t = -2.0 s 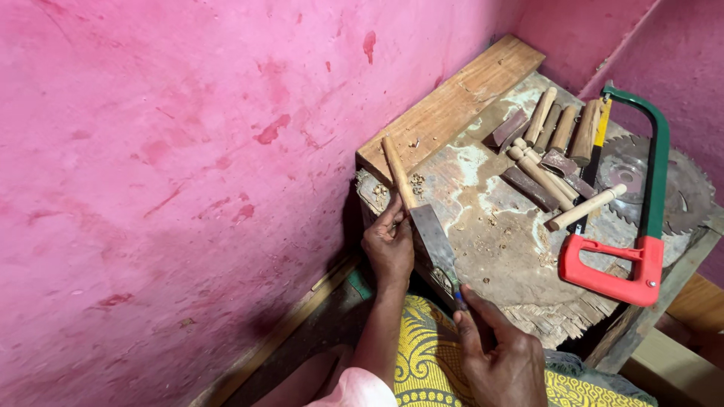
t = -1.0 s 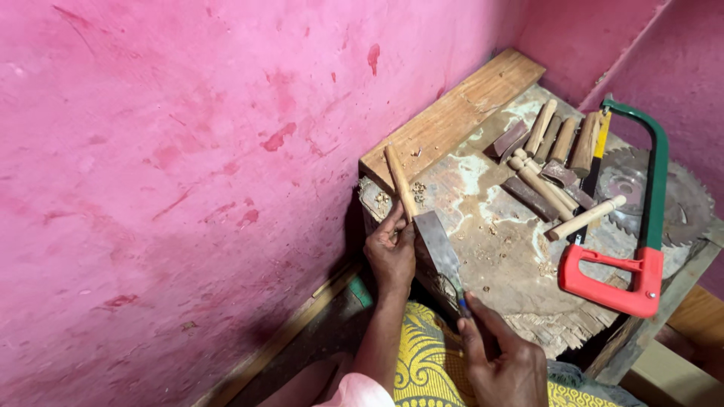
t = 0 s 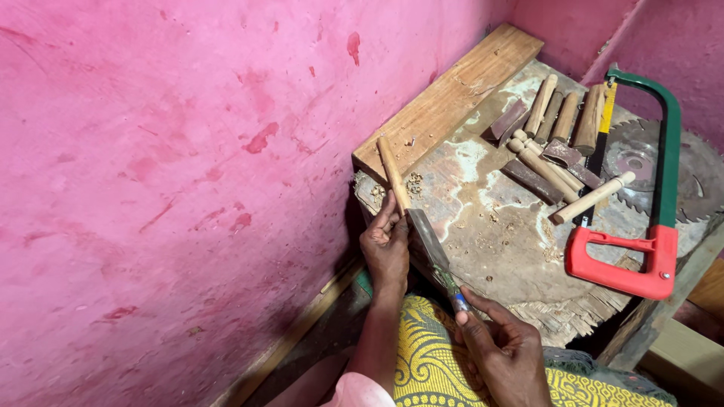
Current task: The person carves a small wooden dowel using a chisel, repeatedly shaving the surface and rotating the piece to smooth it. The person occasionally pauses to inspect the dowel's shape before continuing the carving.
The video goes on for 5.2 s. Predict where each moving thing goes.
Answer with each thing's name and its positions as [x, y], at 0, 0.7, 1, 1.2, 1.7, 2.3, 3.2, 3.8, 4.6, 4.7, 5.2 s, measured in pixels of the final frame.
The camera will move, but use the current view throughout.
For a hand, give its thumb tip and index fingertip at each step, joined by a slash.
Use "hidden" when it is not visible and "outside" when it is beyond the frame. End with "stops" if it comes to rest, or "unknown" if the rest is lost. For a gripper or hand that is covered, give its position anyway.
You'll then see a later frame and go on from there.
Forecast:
small light wooden dowel: [395, 177] [397, 177] [394, 173] [399, 175] [444, 203] [486, 266] [499, 261] [435, 212] [443, 219] [445, 218] [447, 215]
wood-handled chisel with blue collar: [452, 289] [480, 269] [483, 265] [482, 261] [575, 243] [602, 255] [610, 260] [468, 275] [470, 273] [471, 272] [475, 268]
left hand: [407, 219]/[392, 192] [417, 217]/[390, 187] [406, 203]/[391, 179] [403, 203]/[393, 183] [471, 238]/[467, 205] [530, 290]/[530, 266] [500, 249]/[509, 240] [424, 199]/[429, 180] [433, 206]/[430, 186] [437, 206]/[432, 187] [440, 206]/[439, 185]
right hand: [460, 313]/[462, 294] [484, 292]/[485, 269] [486, 289]/[487, 267] [485, 290]/[489, 268] [549, 271]/[545, 266] [557, 279]/[559, 273] [584, 276]/[574, 280] [464, 307]/[476, 272] [467, 292]/[471, 262] [470, 289]/[474, 257] [478, 287]/[481, 252]

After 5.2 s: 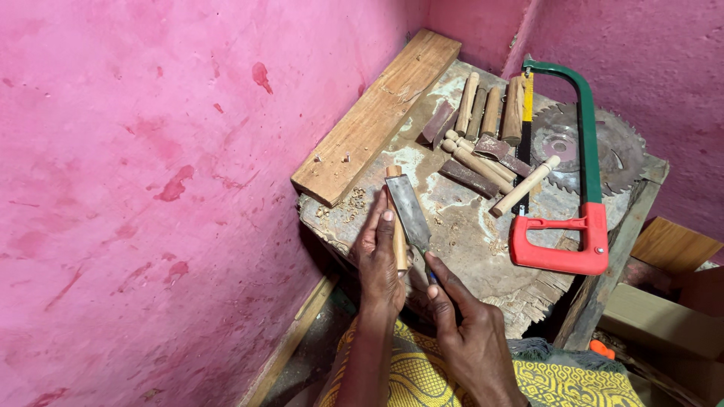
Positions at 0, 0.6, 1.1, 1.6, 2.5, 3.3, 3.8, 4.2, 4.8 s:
small light wooden dowel: [397, 220] [399, 219] [408, 222] [412, 228] [409, 237] [438, 247] [442, 248] [440, 247] [415, 246]
wood-handled chisel with blue collar: [430, 269] [435, 267] [519, 242] [491, 283] [466, 326] [479, 332] [480, 335] [487, 332] [631, 277]
left hand: [388, 213]/[386, 192] [387, 210]/[393, 192] [396, 212]/[410, 204] [414, 220]/[426, 209] [404, 213]/[424, 206] [441, 226]/[443, 217] [445, 231]/[447, 218] [449, 241]/[447, 215] [424, 237]/[430, 227]
right hand: [435, 289]/[434, 253] [435, 291]/[439, 254] [510, 270]/[525, 234] [492, 279]/[469, 259] [465, 291]/[443, 319] [481, 282]/[462, 313] [482, 283]/[464, 317] [485, 281]/[471, 313] [640, 236]/[605, 252]

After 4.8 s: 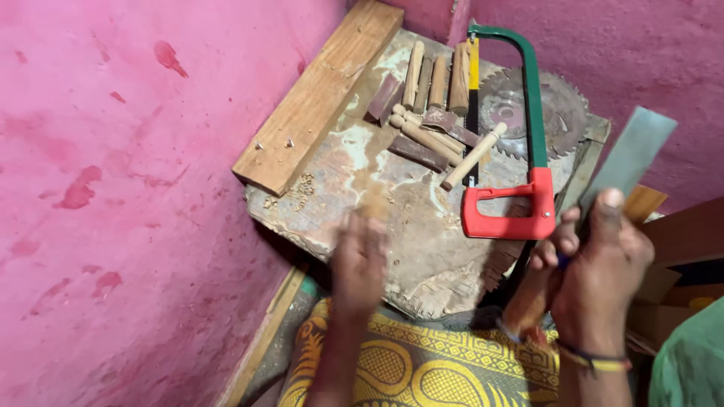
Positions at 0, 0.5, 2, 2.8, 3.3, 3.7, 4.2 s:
small light wooden dowel: [369, 226] [417, 265] [430, 262] [430, 235] [385, 217] [367, 213] [367, 207]
wood-handled chisel with blue collar: [577, 235] [471, 257] [474, 263] [471, 254] stops
left hand: [376, 216]/[384, 205] [427, 249]/[436, 220] [444, 257]/[446, 228] [432, 250]/[430, 224] [358, 208]/[371, 191] [344, 208]/[359, 194] [345, 208]/[356, 191]
right hand: [583, 194]/[553, 214] [452, 228]/[454, 224] [469, 230]/[464, 241] [467, 231]/[449, 226] stops

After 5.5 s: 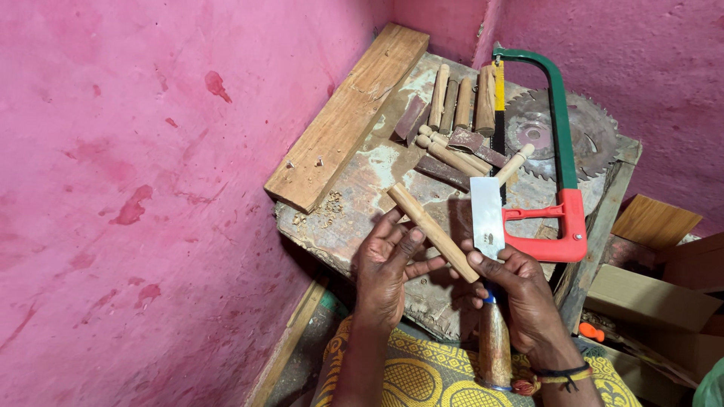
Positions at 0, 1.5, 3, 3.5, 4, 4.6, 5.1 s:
small light wooden dowel: [433, 233] [437, 234] [336, 222] [322, 198] [321, 193] stops
wood-handled chisel with blue collar: [491, 282] [484, 280] [470, 279] [469, 282] [466, 279] [450, 279] [451, 278]
left hand: [419, 232]/[414, 207] [426, 234]/[428, 215] [335, 227]/[327, 221] [335, 226]/[319, 208] [337, 220]/[321, 206] stops
right hand: [474, 258]/[465, 247] [479, 254]/[460, 252] [466, 271]/[451, 258] [475, 268]/[446, 244] [468, 276]/[443, 242] [444, 279]/[430, 250] [445, 279]/[432, 250]

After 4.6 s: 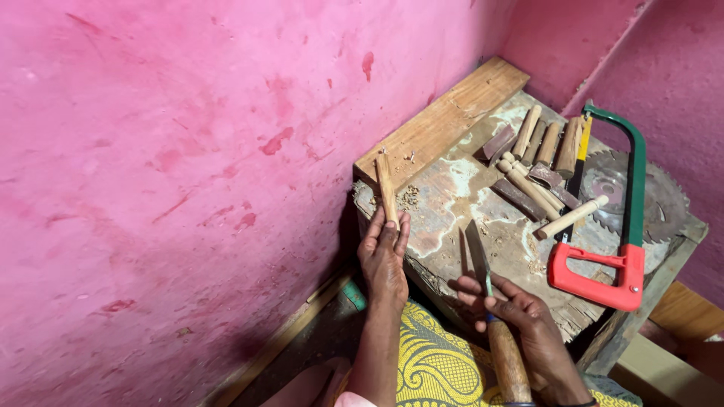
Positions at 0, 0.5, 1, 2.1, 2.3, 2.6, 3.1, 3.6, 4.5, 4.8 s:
small light wooden dowel: [387, 193] [390, 189] [389, 188] [392, 189] [391, 188] [387, 187] [386, 189] [384, 188] [479, 217] [507, 255]
wood-handled chisel with blue collar: [490, 303] [491, 302] [492, 304] [490, 305] [491, 304] [489, 305] [490, 306] [483, 304] [524, 304] [544, 301]
left hand: [391, 221]/[385, 205] [393, 217]/[384, 201] [393, 216]/[383, 200] [404, 218]/[388, 202] [402, 217]/[385, 201] [392, 213]/[379, 198] [390, 213]/[379, 201] [380, 214]/[376, 201] [475, 259]/[468, 227] [500, 303]/[496, 260]
right hand: [487, 300]/[475, 271] [488, 300]/[476, 272] [490, 301]/[479, 273] [486, 309]/[479, 271] [486, 309]/[478, 271] [484, 307]/[477, 269] [485, 309]/[476, 271] [479, 316]/[473, 271] [520, 292]/[512, 266] [534, 285]/[532, 265]

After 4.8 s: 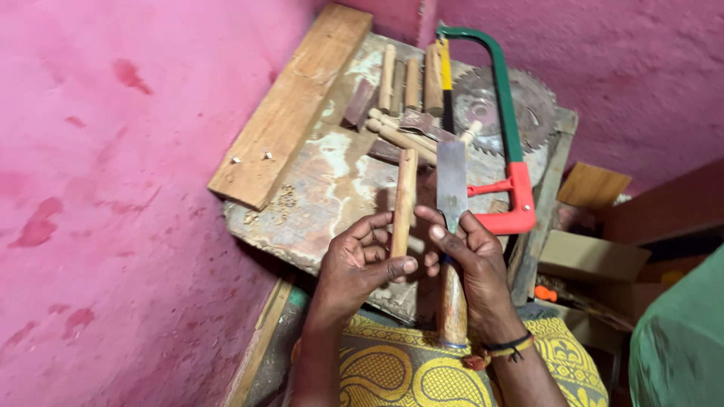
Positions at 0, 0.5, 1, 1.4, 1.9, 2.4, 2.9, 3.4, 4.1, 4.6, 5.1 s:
small light wooden dowel: [404, 210] [440, 240] [431, 237] [429, 238] [428, 242] [370, 204] [374, 203] [377, 204] [393, 208] [422, 224] [409, 225]
wood-handled chisel with blue collar: [452, 242] [464, 244] [464, 241] [465, 242] [460, 242] [463, 234] [464, 234] [465, 233] [460, 237] [458, 240] [442, 238]
left hand: [410, 263]/[399, 218] [422, 286]/[424, 256] [410, 266]/[426, 254] [399, 262]/[422, 254] [410, 272]/[428, 260] [359, 210]/[363, 201] [365, 210]/[372, 200] [369, 211]/[380, 205] [389, 232]/[414, 212] [411, 256]/[431, 247] [416, 274]/[406, 232]
right hand: [437, 231]/[433, 209] [444, 224]/[446, 201] [459, 217]/[440, 206] [456, 219]/[446, 209] [457, 217]/[443, 216] [463, 208]/[443, 201] [463, 208]/[444, 200] [465, 206]/[445, 201] [454, 215]/[436, 204] [429, 235]/[434, 209] [417, 229]/[416, 219]

